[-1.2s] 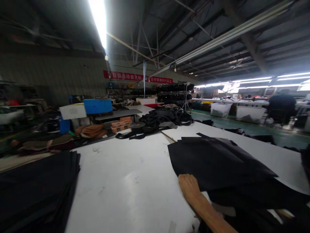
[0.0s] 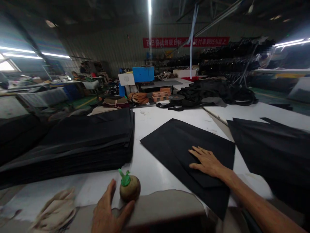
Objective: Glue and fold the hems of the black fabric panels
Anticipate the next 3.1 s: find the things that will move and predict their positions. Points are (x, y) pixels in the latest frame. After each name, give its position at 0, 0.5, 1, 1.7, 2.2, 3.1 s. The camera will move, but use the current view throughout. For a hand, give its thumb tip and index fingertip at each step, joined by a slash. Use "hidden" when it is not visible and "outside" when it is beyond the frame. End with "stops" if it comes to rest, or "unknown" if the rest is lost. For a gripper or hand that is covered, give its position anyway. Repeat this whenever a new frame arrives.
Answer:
black fabric panel: (191, 155) (182, 144) (183, 148) (185, 149) (188, 146) (191, 153)
left hand: (128, 199)/(113, 181) (133, 195)/(122, 182) (135, 194)/(122, 182) (133, 194)/(121, 183) (132, 193)/(121, 182) (135, 194)/(123, 182)
right hand: (192, 165)/(190, 151) (173, 146)/(178, 142) (186, 153)/(185, 153) (169, 182)/(163, 172) (184, 165)/(180, 156) (204, 181)/(202, 171)

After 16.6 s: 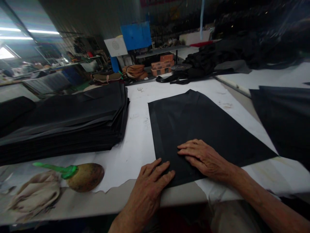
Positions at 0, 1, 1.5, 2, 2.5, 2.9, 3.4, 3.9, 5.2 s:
left hand: (156, 184)/(175, 173) (172, 176)/(173, 167) (167, 176)/(175, 169) (160, 169)/(169, 170) (159, 172)/(172, 171) (158, 174)/(174, 173) (161, 176)/(172, 174) (165, 175)/(171, 174) (167, 188)/(183, 179)
right hand: (188, 158)/(178, 155) (185, 169)/(176, 154) (187, 161)/(178, 153) (187, 166)/(176, 158) (184, 175)/(173, 170) (184, 174)/(172, 169) (186, 175)/(174, 172) (185, 164)/(183, 165) (186, 173)/(183, 167)

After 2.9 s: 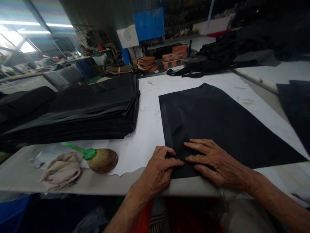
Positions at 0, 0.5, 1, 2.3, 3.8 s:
black fabric panel: (213, 127) (213, 127) (213, 127) (213, 125) (207, 130)
left hand: (170, 165)/(186, 165) (173, 166)/(184, 165) (176, 166)/(183, 165) (178, 178)/(195, 171) (180, 171)/(183, 169)
right hand: (197, 167)/(184, 161) (199, 168)/(186, 164) (198, 157)/(196, 158) (198, 167)/(196, 160) (200, 129)/(193, 123)

